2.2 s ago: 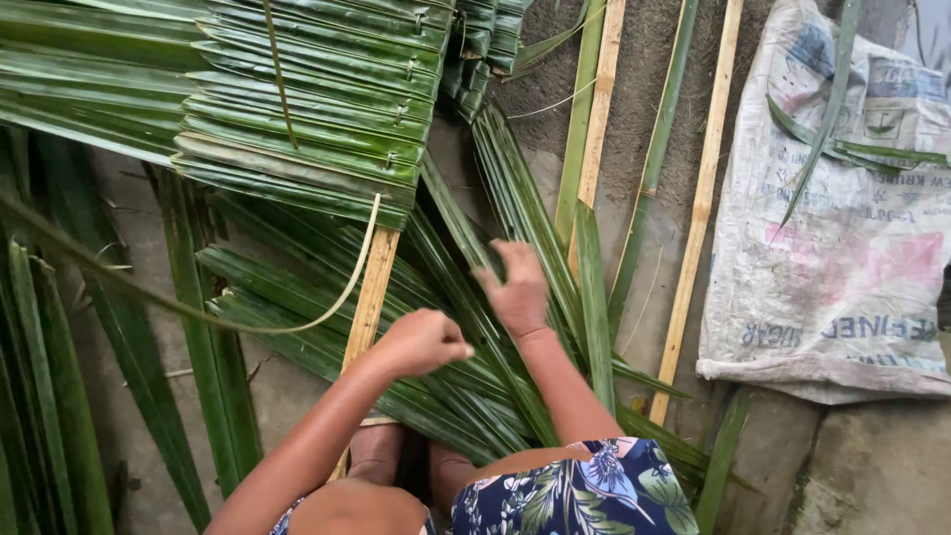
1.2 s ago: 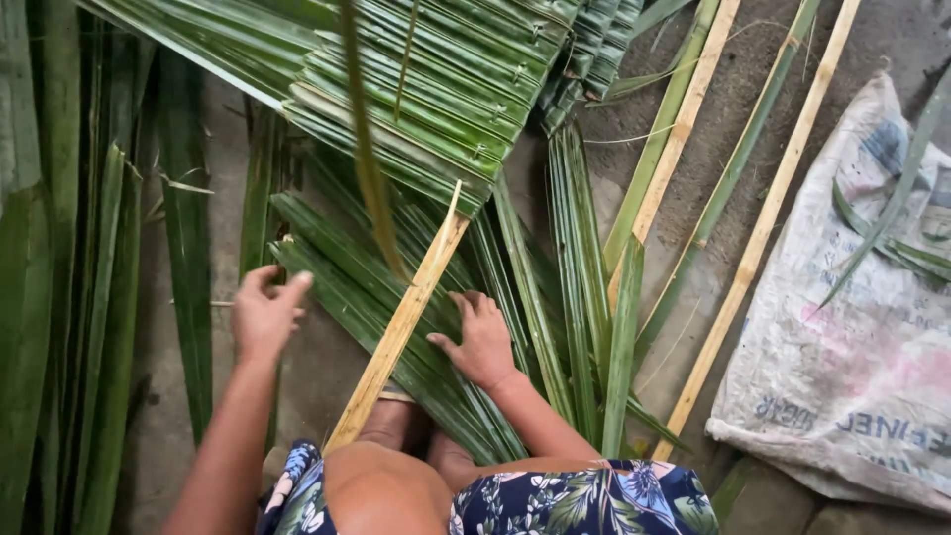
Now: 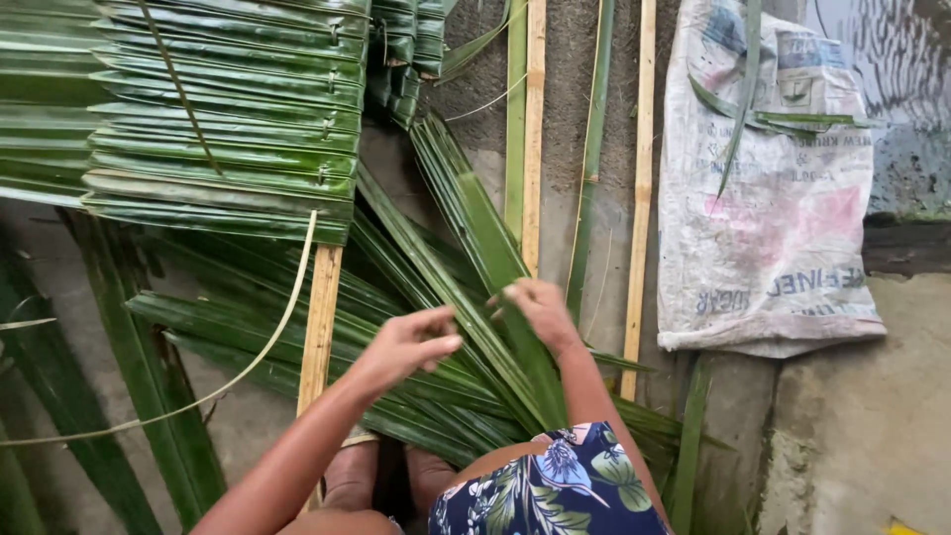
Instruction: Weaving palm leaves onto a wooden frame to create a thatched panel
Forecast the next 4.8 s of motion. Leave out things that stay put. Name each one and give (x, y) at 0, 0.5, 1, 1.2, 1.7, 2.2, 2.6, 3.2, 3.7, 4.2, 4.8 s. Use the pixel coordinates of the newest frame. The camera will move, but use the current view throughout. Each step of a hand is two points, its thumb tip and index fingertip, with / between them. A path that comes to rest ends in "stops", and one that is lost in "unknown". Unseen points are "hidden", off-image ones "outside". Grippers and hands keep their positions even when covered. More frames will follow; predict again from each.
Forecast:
pair of green palm leaves: (514, 305) (460, 328) (465, 322) (471, 308) (470, 307) (465, 320) (430, 332) (305, 271) (296, 264) (303, 264) (288, 273)
left hand: (455, 346)/(452, 313) (451, 298)/(450, 297) (462, 291)/(452, 279) (462, 298)/(445, 299) (461, 296)/(450, 296) (460, 299)/(445, 308) (421, 322)/(398, 347) (249, 259)/(240, 281) (252, 252)/(242, 269) (281, 258)/(283, 270) (308, 248)/(299, 281)
right hand: (495, 291)/(498, 306) (477, 224)/(496, 207) (485, 278)/(487, 263) (482, 301)/(486, 291) (473, 308)/(479, 298) (485, 348)/(496, 321) (477, 377)/(479, 364) (350, 292)/(354, 277) (346, 278)/(356, 266) (331, 288)/(342, 278) (342, 277)/(356, 268)

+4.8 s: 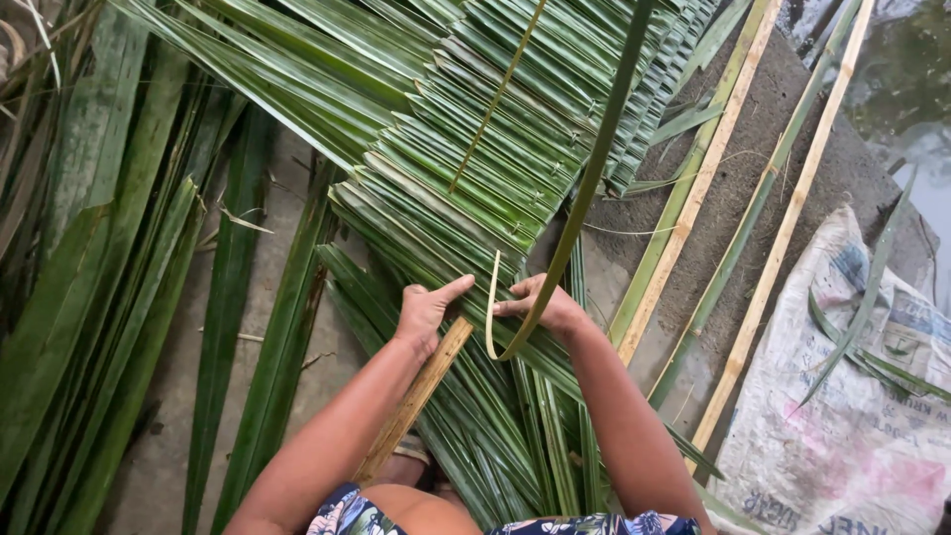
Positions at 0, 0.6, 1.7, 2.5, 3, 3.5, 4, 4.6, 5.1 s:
pair of green palm leaves: (470, 288) (496, 314) (444, 271) (404, 254) (404, 253) (399, 252) (399, 256) (402, 253) (409, 245)
left hand: (490, 277)/(463, 297) (475, 286)/(456, 295) (474, 278)/(463, 284) (358, 235)/(352, 239) (485, 258)/(458, 278) (460, 274)/(436, 290) (462, 273)/(433, 293) (477, 270)/(454, 281) (498, 263)/(473, 288)
right hand: (495, 310)/(506, 309) (507, 306)/(524, 282) (466, 284)/(475, 291) (472, 289)/(478, 288) (469, 283)/(476, 282) (501, 280)/(498, 289) (462, 324)/(465, 326) (477, 316)/(471, 314) (478, 312)/(473, 311)

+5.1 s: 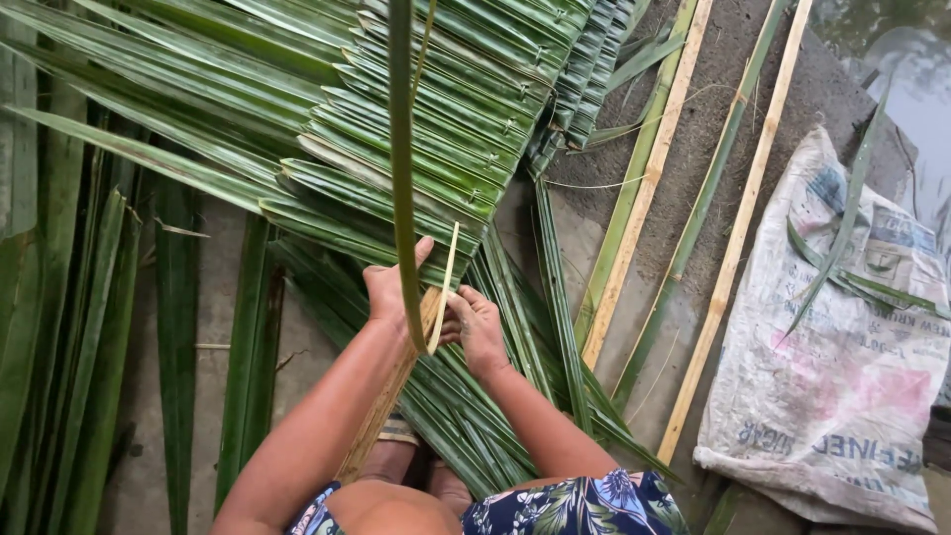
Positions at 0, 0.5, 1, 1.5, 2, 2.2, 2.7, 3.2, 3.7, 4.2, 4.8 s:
pair of green palm leaves: (357, 235) (354, 232) (351, 220) (351, 227) (353, 224) (348, 219) (346, 222) (346, 220) (340, 223) (331, 215) (333, 224)
long thin stitching strip: (401, 163) (401, 163) (401, 163) (401, 163) (401, 163) (401, 163) (401, 163) (401, 163) (401, 163) (446, 103) (628, 123)
thatched palm panel on wooden slat: (435, 111) (435, 111) (435, 111) (435, 111) (435, 111) (435, 111) (417, 86) (413, 84) (402, 87) (383, 68) (370, 87)
left hand: (450, 242)/(429, 271) (436, 244)/(418, 260) (441, 232)/(427, 244) (443, 234)/(423, 235) (445, 225)/(425, 235) (432, 220)/(414, 230) (433, 222)/(421, 235) (437, 228)/(418, 241) (436, 231)/(417, 248) (431, 226)/(416, 245) (438, 231)/(422, 243)
right hand: (445, 294)/(440, 293) (454, 246)/(458, 250) (437, 237)/(456, 250) (443, 230)/(451, 245) (433, 222)/(440, 235) (440, 226)/(449, 235) (435, 218)/(447, 218) (437, 237)/(447, 242) (435, 248)/(442, 239) (373, 151)/(377, 141) (471, 194)/(471, 211)

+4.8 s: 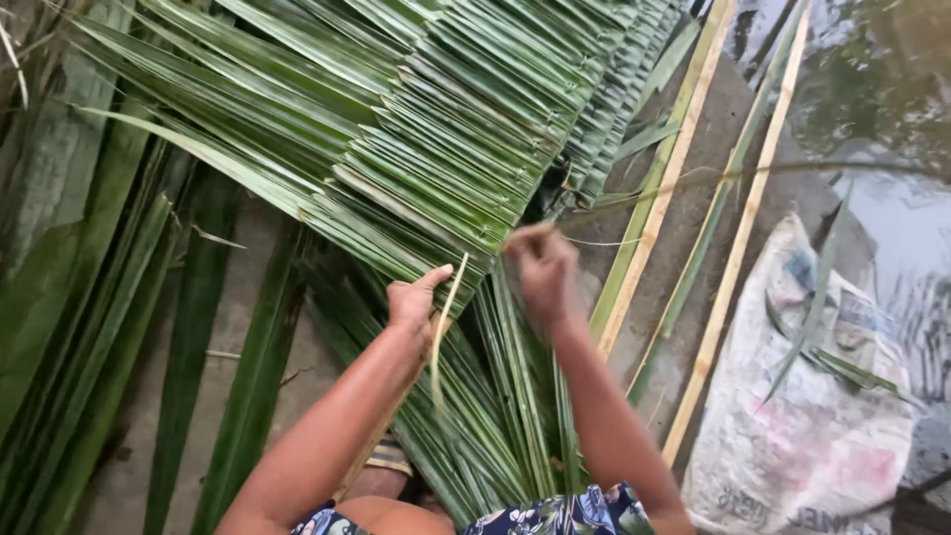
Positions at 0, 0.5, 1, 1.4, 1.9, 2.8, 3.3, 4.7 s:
long thin stitching strip: (654, 193) (554, 299) (564, 455) (568, 235) (420, 377) (371, 358) (257, 237) (325, 321)
left hand: (466, 267)/(447, 276) (447, 271)/(431, 276) (451, 271)/(439, 277) (457, 264)/(441, 278) (463, 252)/(445, 258) (479, 238)/(451, 263) (471, 248)/(448, 258) (478, 256)/(457, 265)
right hand: (506, 236)/(505, 251) (470, 267)/(476, 266) (464, 271)/(463, 275) (469, 262)/(480, 264) (479, 287)/(477, 275) (450, 282)/(450, 283) (450, 281)/(456, 283) (441, 280)/(445, 284)

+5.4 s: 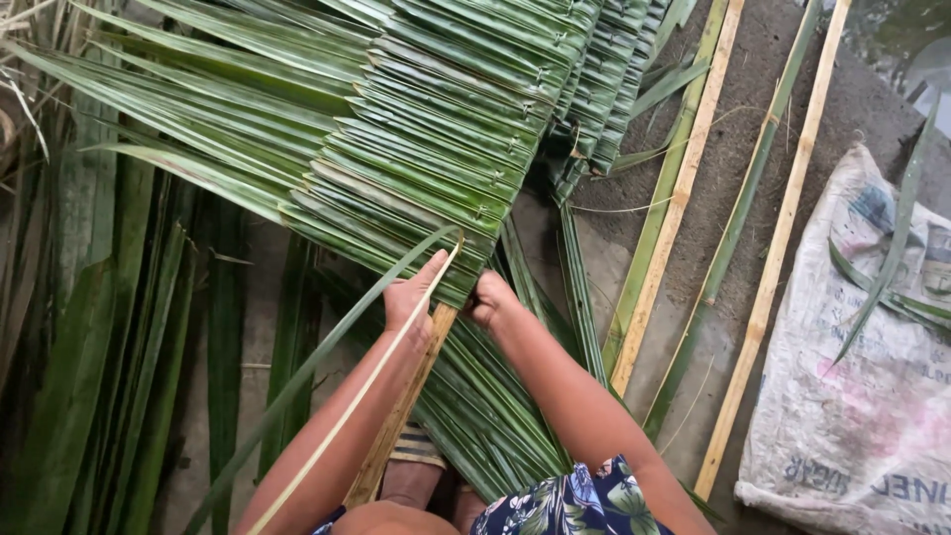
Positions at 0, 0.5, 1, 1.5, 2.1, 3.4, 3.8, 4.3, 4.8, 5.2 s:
long thin stitching strip: (305, 372) (324, 382) (301, 345) (399, 389) (390, 406) (500, 210) (510, 129) (461, 103) (429, 220) (430, 224)
thatched palm panel on wooden slat: (441, 131) (441, 131) (444, 126) (448, 119) (457, 105) (440, 104) (438, 116) (444, 117) (444, 118) (443, 109)
left hand: (480, 238)/(444, 269) (462, 249)/(439, 265) (461, 253)/(443, 253) (452, 254)/(442, 270) (435, 249)/(423, 275) (416, 233)/(414, 252) (434, 248)/(428, 259) (429, 256)/(435, 262) (423, 240)/(414, 249) (426, 239)/(411, 257)
right hand: (442, 269)/(450, 274) (444, 265)/(454, 272) (456, 278)/(459, 280) (467, 267)/(469, 261) (423, 376)/(420, 376) (545, 139)/(555, 126) (533, 233)/(539, 224) outside (383, 218)/(373, 210) (380, 218)/(380, 211)

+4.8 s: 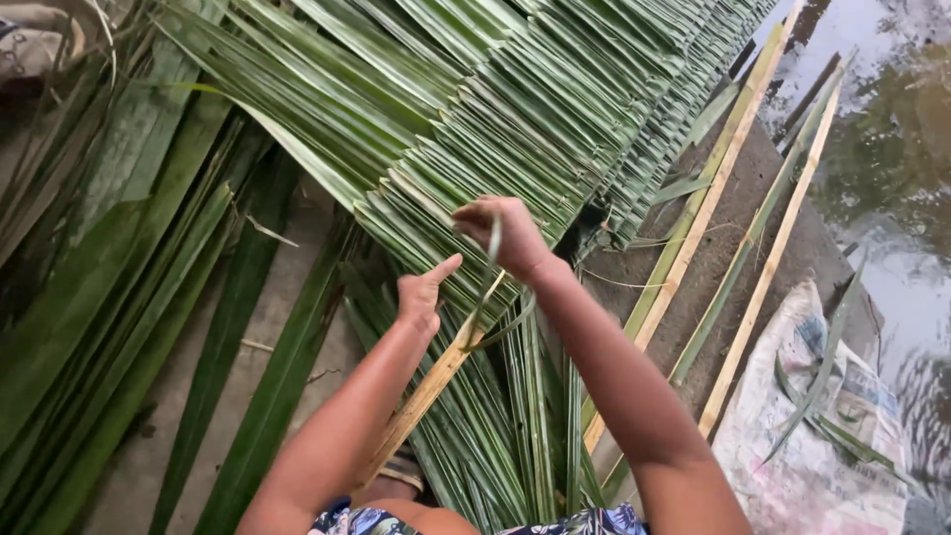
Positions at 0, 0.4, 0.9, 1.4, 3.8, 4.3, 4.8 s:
pair of green palm leaves: (401, 253) (405, 248) (397, 244) (403, 253) (437, 246) stops
long thin stitching strip: (495, 245) (489, 250) (462, 258) (513, 237) (489, 324) (471, 343) (326, 315)
thatched palm panel on wooden slat: (508, 160) (512, 153) (506, 151) (505, 159) (534, 163) (523, 176) (510, 194)
left hand: (457, 260)/(442, 266) (463, 260)/(440, 272) (458, 258)/(439, 275) (489, 283)/(483, 303) (505, 266)/(505, 304) (503, 270)/(497, 301) (412, 351)/(420, 358)
right hand: (453, 232)/(448, 223) (443, 231)/(447, 225) (442, 233)/(447, 233) (512, 286)/(518, 283) (438, 353)/(446, 397) (425, 364)/(441, 397) (586, 391)/(598, 376)

